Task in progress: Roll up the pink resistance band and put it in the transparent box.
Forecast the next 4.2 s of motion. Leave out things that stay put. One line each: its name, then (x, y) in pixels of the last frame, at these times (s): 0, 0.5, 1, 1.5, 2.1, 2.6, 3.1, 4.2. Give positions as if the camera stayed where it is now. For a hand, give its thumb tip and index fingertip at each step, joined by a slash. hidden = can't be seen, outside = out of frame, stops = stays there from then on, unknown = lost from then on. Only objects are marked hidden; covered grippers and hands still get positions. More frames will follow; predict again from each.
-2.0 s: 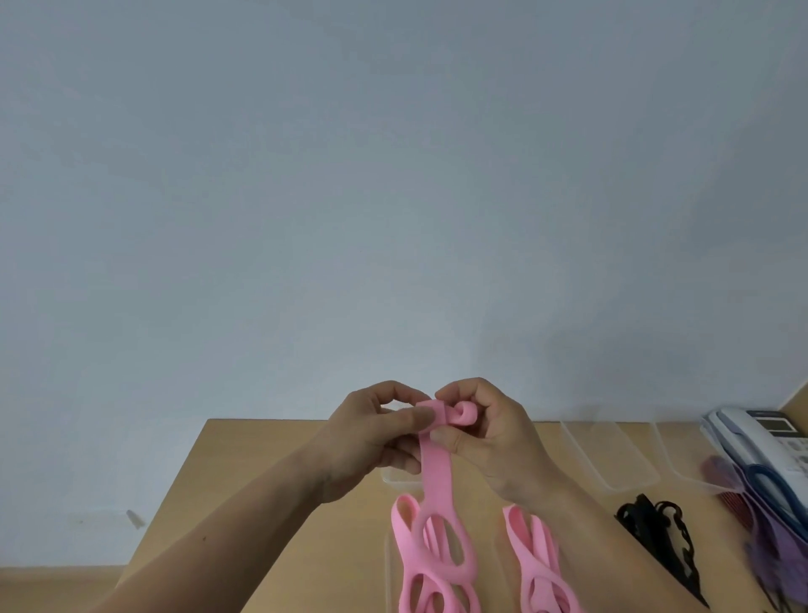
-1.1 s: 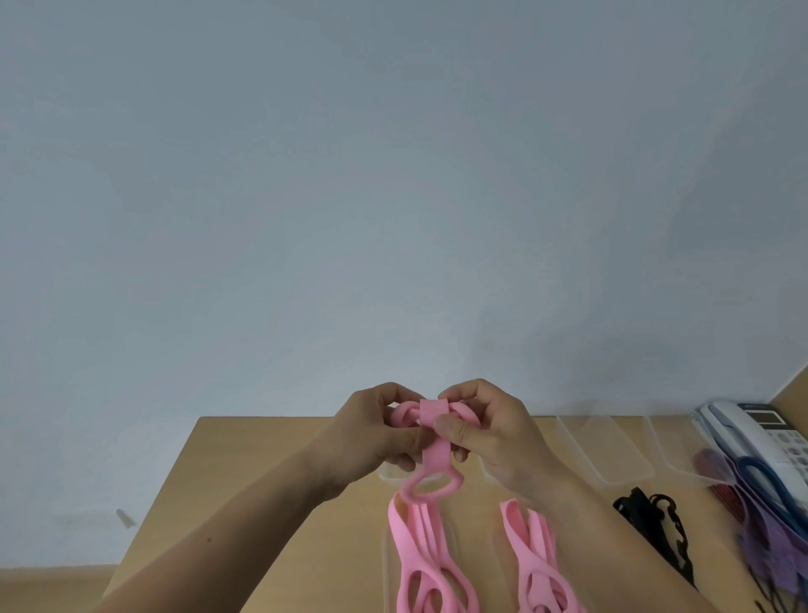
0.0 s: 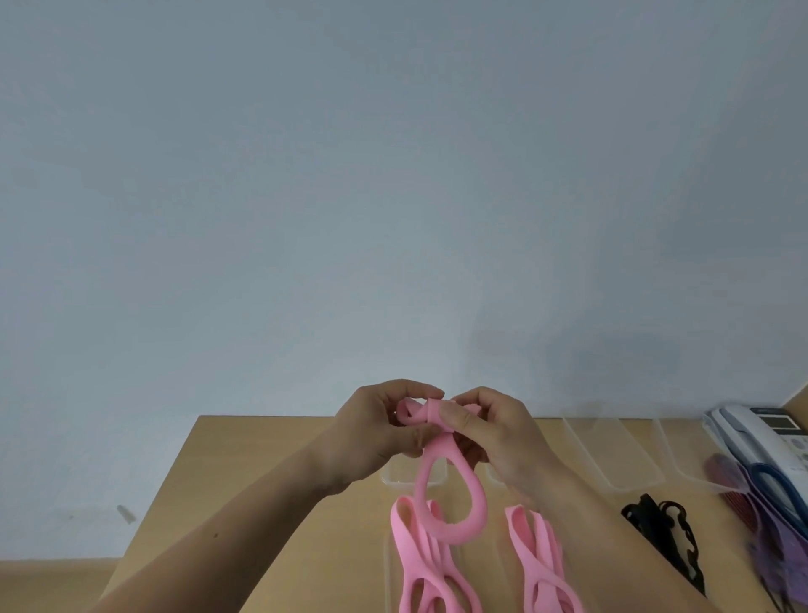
pink resistance band: (442, 445) (432, 446) (437, 439) (444, 441) (440, 420) (443, 408) (437, 432) (391, 464)
left hand: (439, 434)/(440, 400) (442, 424)/(442, 447) (435, 452)/(435, 414) (435, 425)/(436, 418) (449, 447)/(431, 421) (440, 426)/(424, 414) (440, 412)/(446, 431) (372, 439)/(384, 457)
right hand: (441, 407)/(443, 413) (431, 447)/(439, 412) (448, 416)/(444, 434) (444, 451)/(452, 421) (443, 416)/(444, 407) (451, 405)/(455, 393) (445, 425)/(445, 410) (379, 485)/(386, 447)

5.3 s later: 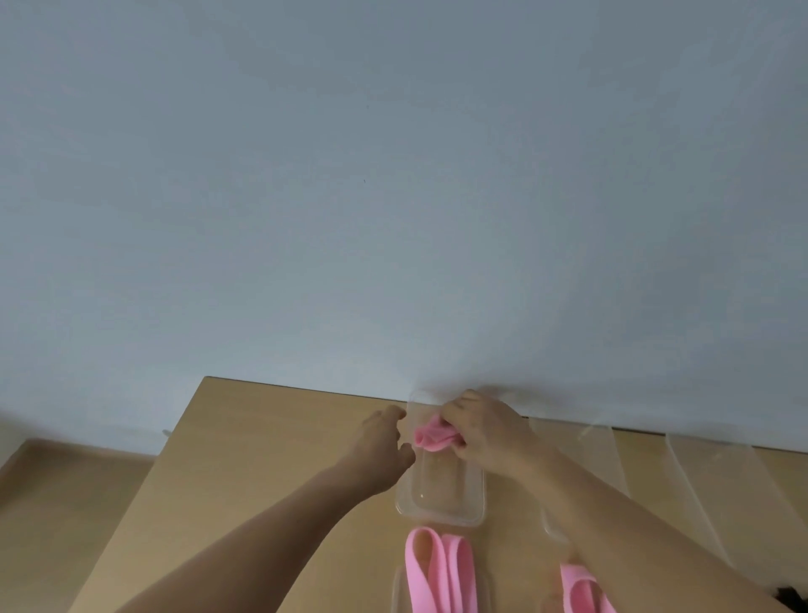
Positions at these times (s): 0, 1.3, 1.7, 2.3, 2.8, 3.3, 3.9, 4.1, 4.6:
pink resistance band: (429, 573) (429, 573) (429, 573) (449, 598) (441, 600) (443, 569) (469, 598) (468, 593) (493, 586)
left hand: (406, 442)/(402, 407) (405, 438)/(413, 401) (386, 442)/(398, 399) (405, 601)/(428, 571) outside/(433, 591) (431, 569)/(467, 561) outside/(475, 607) outside outside
right hand: (454, 434)/(445, 421) (448, 450)/(441, 422) (439, 453)/(434, 420) outside outside (555, 594)/outside outside outside outside

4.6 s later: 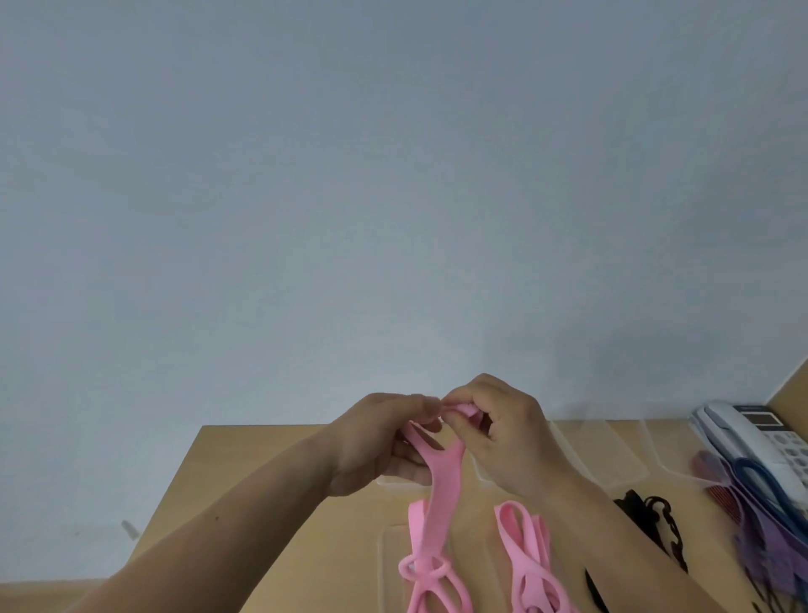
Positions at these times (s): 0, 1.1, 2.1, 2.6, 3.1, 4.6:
pink resistance band: (443, 487) (434, 487) (428, 460) (439, 466) (423, 467) (431, 462)
left hand: (438, 411)/(445, 433) (428, 428)/(427, 433) (432, 412)/(428, 407) (434, 404)/(441, 420) (433, 431)/(432, 406) (430, 439)/(428, 412)
right hand: (447, 413)/(442, 409) (441, 417)/(437, 415) (440, 409)/(437, 392) (444, 420)/(437, 406) (445, 423)/(443, 403) (437, 418)/(437, 407)

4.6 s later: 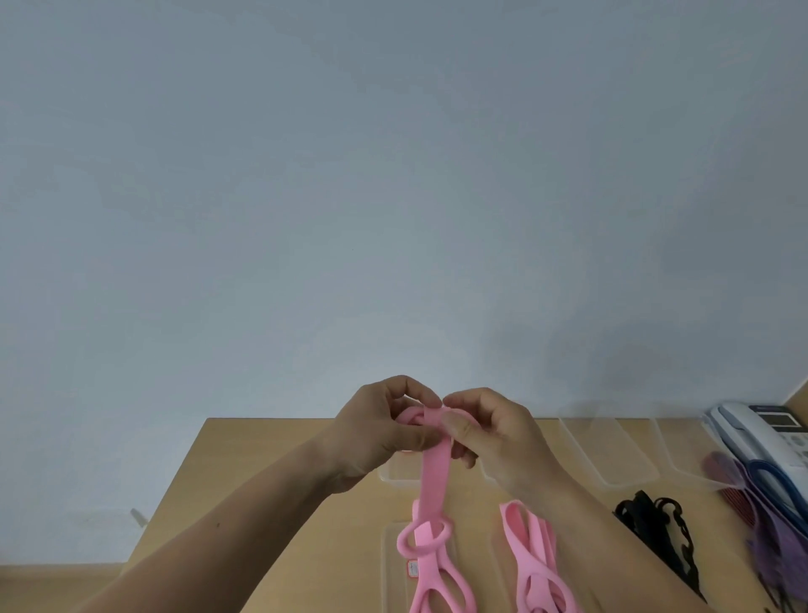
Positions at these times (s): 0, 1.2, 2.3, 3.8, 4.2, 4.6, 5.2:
pink resistance band: (436, 461) (438, 460) (434, 446) (434, 458) (430, 454) (439, 452) (431, 438)
left hand: (435, 440)/(433, 412) (443, 434)/(430, 398) (442, 443)/(434, 417) (435, 451)/(429, 421) (427, 474)/(429, 461) (435, 443)/(431, 438) (427, 461)/(430, 435)
right hand: (442, 418)/(443, 407) (440, 421)/(438, 418) (440, 404)/(438, 429) (441, 422)/(432, 435) (429, 449)/(429, 416) (432, 465)/(437, 424) (434, 436)/(431, 407)

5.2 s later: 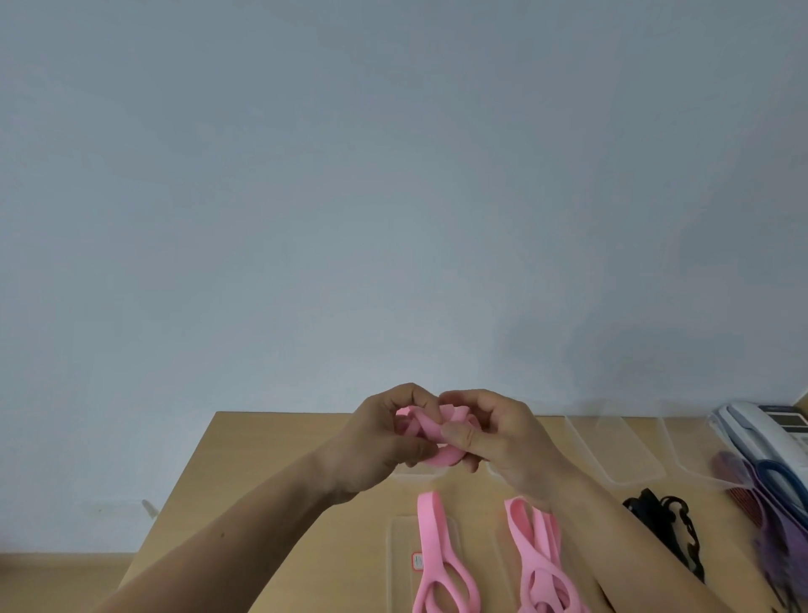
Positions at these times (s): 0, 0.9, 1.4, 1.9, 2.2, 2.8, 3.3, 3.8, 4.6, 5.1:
pink resistance band: (437, 431) (455, 418) (454, 413) (444, 414) (443, 431) (441, 426) (406, 426) (389, 442) (410, 444) (412, 444)
left hand: (432, 453)/(436, 428) (447, 424)/(428, 372) (436, 417)/(418, 423) (433, 417)/(417, 406) (440, 402)/(448, 424) (426, 392)/(440, 429) (400, 409)/(401, 414) (373, 425)/(376, 441) (397, 440)/(396, 427) (396, 458)/(402, 445)
right hand: (440, 428)/(437, 400) (457, 422)/(462, 403) (450, 405)/(457, 397) (440, 412)/(449, 392) (432, 432)/(443, 404) (427, 428)/(461, 425) (384, 435)/(392, 395) (374, 466)/(376, 426) (426, 452)/(424, 438) (426, 453)/(421, 441)

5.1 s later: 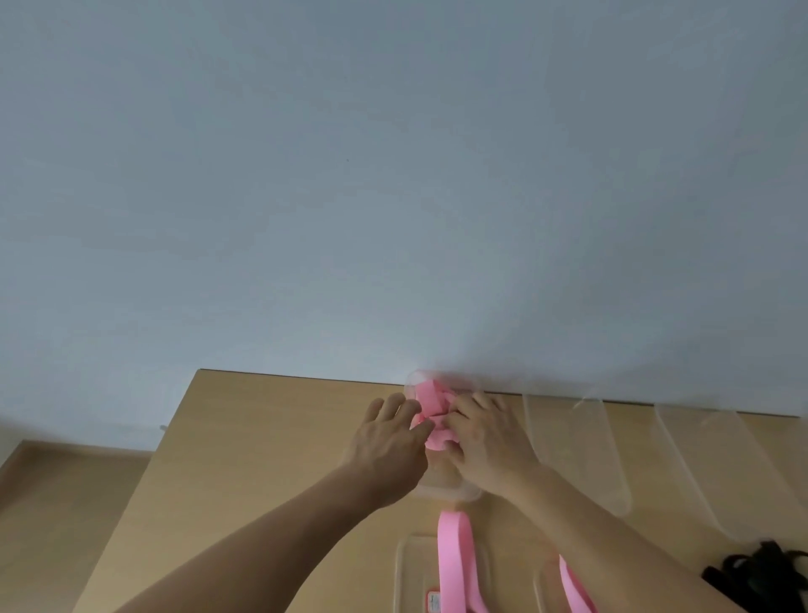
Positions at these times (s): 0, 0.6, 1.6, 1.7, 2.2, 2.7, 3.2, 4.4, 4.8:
pink resistance band: (458, 565) (458, 565) (458, 565) (458, 565) (461, 596) (463, 592) (475, 598) (486, 593) (520, 558)
left hand: (412, 461)/(421, 439) (415, 470)/(424, 453) (418, 458)/(429, 416) (422, 480)/(437, 447) (425, 570)/(440, 538) (414, 603)/(456, 548) (532, 580)/(561, 587) outside/(527, 545) (560, 586)/(539, 526)
right hand: (452, 454)/(447, 438) (459, 447)/(451, 428) (464, 477)/(468, 460) (464, 513)/(468, 507) outside outside (569, 548)/(545, 569) (628, 561)/(564, 550) (593, 549)/(586, 573)

